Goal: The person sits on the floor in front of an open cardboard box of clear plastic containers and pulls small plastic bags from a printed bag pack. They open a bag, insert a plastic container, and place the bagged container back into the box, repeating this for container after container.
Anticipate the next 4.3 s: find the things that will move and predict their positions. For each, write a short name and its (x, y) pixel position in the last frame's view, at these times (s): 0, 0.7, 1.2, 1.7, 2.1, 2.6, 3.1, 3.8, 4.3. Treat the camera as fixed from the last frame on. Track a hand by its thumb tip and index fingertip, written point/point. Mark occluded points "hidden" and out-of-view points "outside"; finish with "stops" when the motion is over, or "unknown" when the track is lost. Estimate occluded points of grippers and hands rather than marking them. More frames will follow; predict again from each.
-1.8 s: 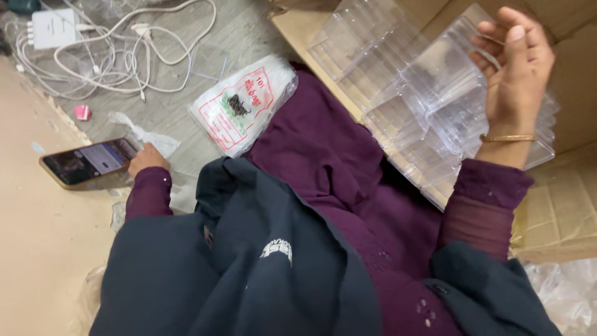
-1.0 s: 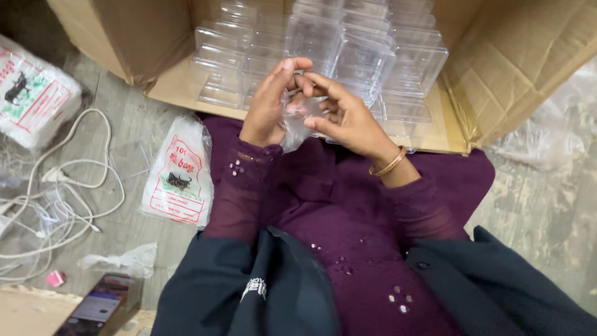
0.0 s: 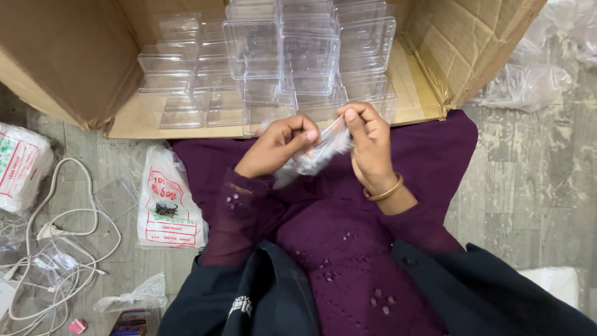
printed milk bags pack: (170, 201) (170, 201) (170, 201) (170, 201) (170, 201) (170, 201) (170, 201) (175, 202) (201, 206)
thin clear plastic bag: (315, 151) (321, 95) (363, 139) (355, 160) (522, 145) (542, 8) hidden hidden hidden
clear plastic container: hidden (309, 61) (352, 110) (350, 173) (521, 148) (539, 18) hidden hidden hidden
left hand: (316, 136)/(317, 139) (274, 42)/(268, 35) (320, 90)/(326, 83) (399, 58)/(388, 61) (326, 108)/(324, 93) (327, 110)/(323, 94) (116, 133)/(101, 127) (157, 188)/(150, 188) (136, 219)/(140, 194)
right hand: (347, 117)/(339, 120) (347, 36)/(338, 26) (383, 81)/(378, 76) (392, 149)/(374, 133) (565, 167)/(552, 168) (581, 32)/(563, 38) (502, 68)/(502, 61) (523, 72)/(515, 62) (354, 126)/(349, 113)

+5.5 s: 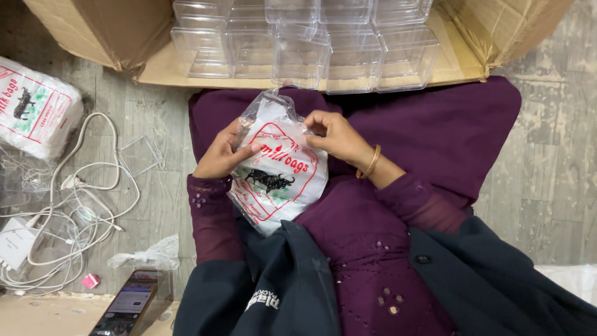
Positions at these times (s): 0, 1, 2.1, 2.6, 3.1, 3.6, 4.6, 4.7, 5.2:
printed milk bags pack: (275, 166) (176, 164) stops
bunch of thin clear plastic bags: hidden (319, 142) (321, 144) (309, 141) (310, 164) (428, 93) (333, 147) (315, 146) (302, 161)
left hand: (259, 147)/(263, 125) (315, 118)/(321, 109) (284, 96)/(301, 102) (305, 119)/(312, 110) (319, 131)/(325, 122) (294, 154)/(294, 148) (300, 140)/(307, 123) (290, 144)/(298, 125) (315, 121)/(323, 90)
right hand: (306, 138)/(299, 128) (305, 211)/(300, 196) (338, 158)/(337, 148) (313, 209)/(304, 198) (346, 131)/(343, 116) (500, 57)/(510, 51) (392, 95)/(380, 82) (365, 112)/(352, 105) (337, 125)/(337, 127)

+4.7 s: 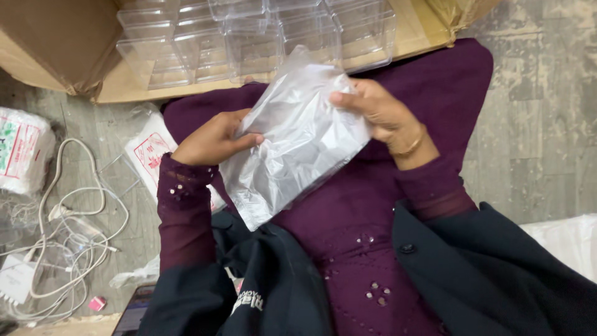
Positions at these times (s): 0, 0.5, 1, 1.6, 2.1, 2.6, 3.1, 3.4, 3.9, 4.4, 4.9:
bunch of thin clear plastic bags: (294, 138) (285, 155) (288, 154) (294, 147) (303, 148) (293, 152) (270, 136) (270, 136) (270, 136) (341, 141) (334, 137)
thin clear plastic bag: hidden hidden hidden hidden hidden (334, 105) (357, 94) (366, 112) (358, 157) (492, 115) hidden
clear plastic container: hidden hidden hidden hidden hidden hidden (360, 70) (372, 92) (360, 169) (490, 115) hidden
left hand: (264, 141)/(271, 120) (287, 113)/(292, 80) (276, 84)/(291, 80) (291, 96)/(285, 93) (291, 84)/(291, 86) (298, 72)/(296, 84) (328, 62)/(326, 41) (337, 74)/(336, 70) (354, 79)/(357, 75) (348, 89)/(356, 92) (340, 83)/(351, 84)
right hand: (334, 96)/(322, 91) (311, 114)/(312, 115) (308, 120)/(313, 121) (319, 113)/(320, 107) (331, 99)/(322, 90) (395, 77)/(383, 89) (398, 52)/(395, 41) (401, 66)/(398, 64) (395, 110)/(356, 120) (533, 109)/(519, 109) (410, 86)/(409, 61)

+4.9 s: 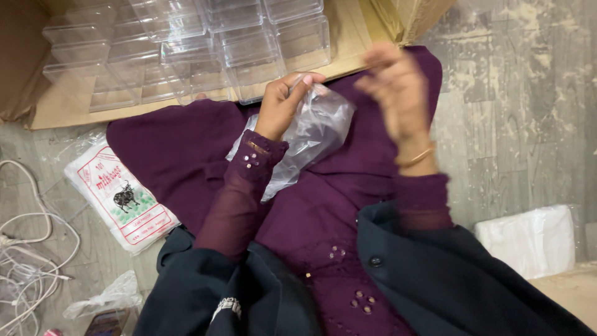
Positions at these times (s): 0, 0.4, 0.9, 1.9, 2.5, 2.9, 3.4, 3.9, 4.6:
bunch of thin clear plastic bags: (308, 135) (296, 141) (261, 153) (271, 177) (271, 177) (239, 135) (258, 144) (267, 126) hidden
thin clear plastic bag: hidden hidden (285, 108) (309, 133) (464, 106) (455, 45) stops
clear plastic container: hidden hidden hidden (312, 144) (464, 105) (461, 89) (455, 47) stops
left hand: (310, 80)/(322, 80) (298, 85)/(307, 86) (245, 81)/(239, 87) (290, 70)/(285, 80) (176, 82)/(151, 73) (208, 91)/(203, 97) (222, 70)/(238, 63) (255, 96)/(265, 98) (211, 68)/(207, 46)
right hand: (379, 80)/(377, 54) (319, 95)/(320, 92) (324, 58)/(323, 59) (332, 79)/(309, 94) (512, 98)/(494, 89) (501, 10)/outside (265, 114)/(257, 94) (282, 94)/(276, 93) (281, 60)/(257, 41)

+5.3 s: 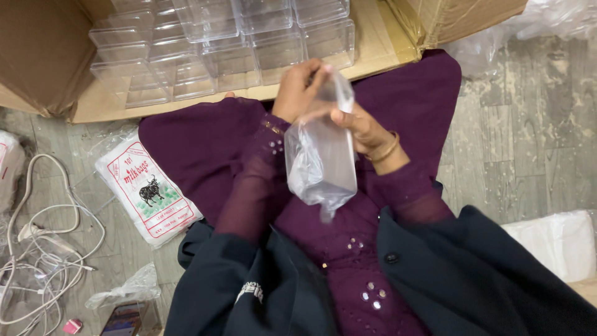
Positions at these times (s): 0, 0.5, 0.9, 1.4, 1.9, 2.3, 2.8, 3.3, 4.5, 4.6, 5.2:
bunch of thin clear plastic bags: hidden (340, 142) (335, 132) (324, 132) (339, 88) (344, 83) (339, 112) (417, 89) (505, 80) stops
thin clear plastic bag: (322, 154) (483, 101) (497, 74) stops
clear plastic container: (322, 161) (485, 101) (500, 70) stops
clear plastic container: hidden hidden hidden hidden hidden (342, 56) (340, 95) (419, 90) (505, 80) stops
left hand: (326, 70)/(324, 73) (344, 100)/(349, 94) (328, 72)/(337, 72) (321, 79)/(326, 82) (307, 51)/(296, 52) (306, 47)/(306, 32) (314, 74)/(312, 77) (330, 64)/(327, 59) (83, 75)/(111, 65) (85, 74)/(113, 65) (59, 153)/(52, 142)
right hand: (344, 114)/(318, 91) (511, 111)/(498, 105) (424, 60)/(426, 35) (344, 84)/(341, 82) (363, 30)/(359, 24) (376, 39)/(369, 22) (367, 76)/(362, 73) (460, 76)/(444, 62) outside outside (542, 328)/outside

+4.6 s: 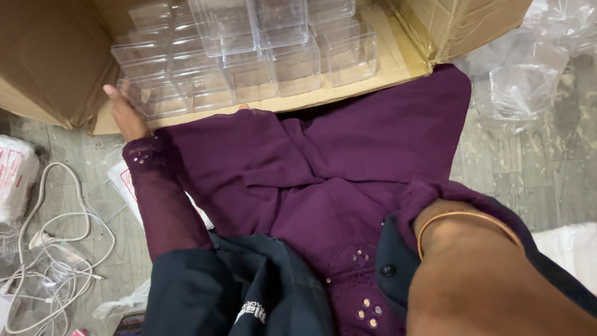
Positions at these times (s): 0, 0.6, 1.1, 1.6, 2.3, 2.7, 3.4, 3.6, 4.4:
printed milk bags pack: (121, 180) (121, 180) (169, 186) (153, 191) (258, 178) (258, 182) (264, 161) stops
left hand: (103, 86)/(128, 77) (75, 164)/(68, 153) (160, 211)/(148, 208) (143, 198)/(137, 193) (233, 178)/(235, 166) (231, 174)/(236, 165) (145, 275)/(105, 316) (141, 288)/outside (131, 277)/(98, 319)
right hand: outside outside (304, 126)/(304, 125) (304, 123)/(300, 121) (312, 106)/(304, 103) (298, 119)/(298, 109) (295, 117)/(295, 127) stops

